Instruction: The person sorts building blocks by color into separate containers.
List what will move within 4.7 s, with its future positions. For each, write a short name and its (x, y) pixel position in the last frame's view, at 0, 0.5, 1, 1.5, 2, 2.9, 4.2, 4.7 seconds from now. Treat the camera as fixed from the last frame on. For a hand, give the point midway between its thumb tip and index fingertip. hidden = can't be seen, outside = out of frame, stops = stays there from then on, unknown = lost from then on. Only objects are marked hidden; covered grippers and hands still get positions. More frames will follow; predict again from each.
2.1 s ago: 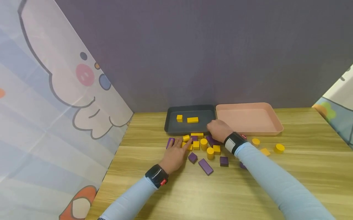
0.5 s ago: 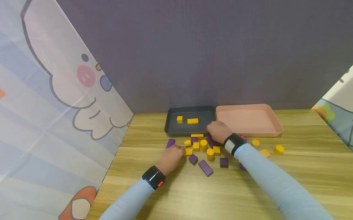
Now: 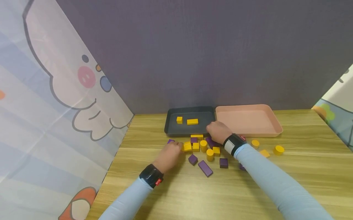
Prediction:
long yellow rectangular block: (186, 147) (184, 131) (187, 117) (184, 122) (182, 126) stops
left hand: (181, 152) (180, 137) (184, 123) (182, 126) (180, 128) (179, 129) (180, 122) (184, 129)

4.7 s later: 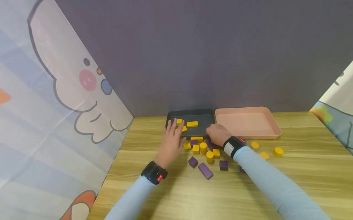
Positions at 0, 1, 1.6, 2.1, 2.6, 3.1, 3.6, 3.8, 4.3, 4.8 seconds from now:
small yellow cylinder: (188, 146) (189, 145) (187, 150) (184, 143) (183, 121) (188, 113) (190, 114) (190, 116) stops
left hand: (184, 131) (189, 151) (186, 152) (183, 147) (184, 123) (187, 114) (190, 116) (190, 117) (191, 121) (192, 120)

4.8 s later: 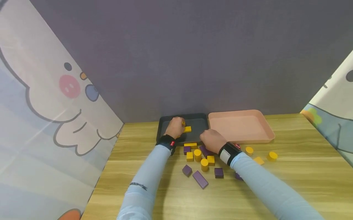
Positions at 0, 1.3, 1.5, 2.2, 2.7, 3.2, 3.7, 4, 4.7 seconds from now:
small yellow cube: (190, 156) (190, 156) (190, 156) (190, 158) (189, 158) (185, 149) (184, 126) (186, 130) (186, 133)
left hand: (184, 125) (196, 149) (196, 154) (193, 160) (190, 160) (185, 152) (186, 127) (187, 132) (189, 135)

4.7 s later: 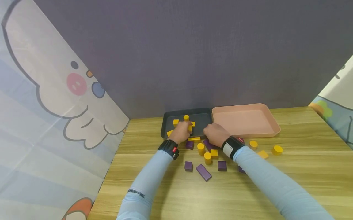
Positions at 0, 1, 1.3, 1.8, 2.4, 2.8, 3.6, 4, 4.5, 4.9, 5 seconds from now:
yellow cylinder: (253, 144) (253, 144) (253, 144) (253, 144) (253, 144) (253, 144) (251, 143) (251, 144) (239, 126) (211, 119) (207, 117)
left hand: (192, 130) (161, 120) (160, 129) (160, 132) stops
right hand: (208, 140) (208, 140) (209, 140) (209, 140) (229, 126) (251, 140) (249, 144) (251, 145) (239, 129) (212, 120) (208, 119)

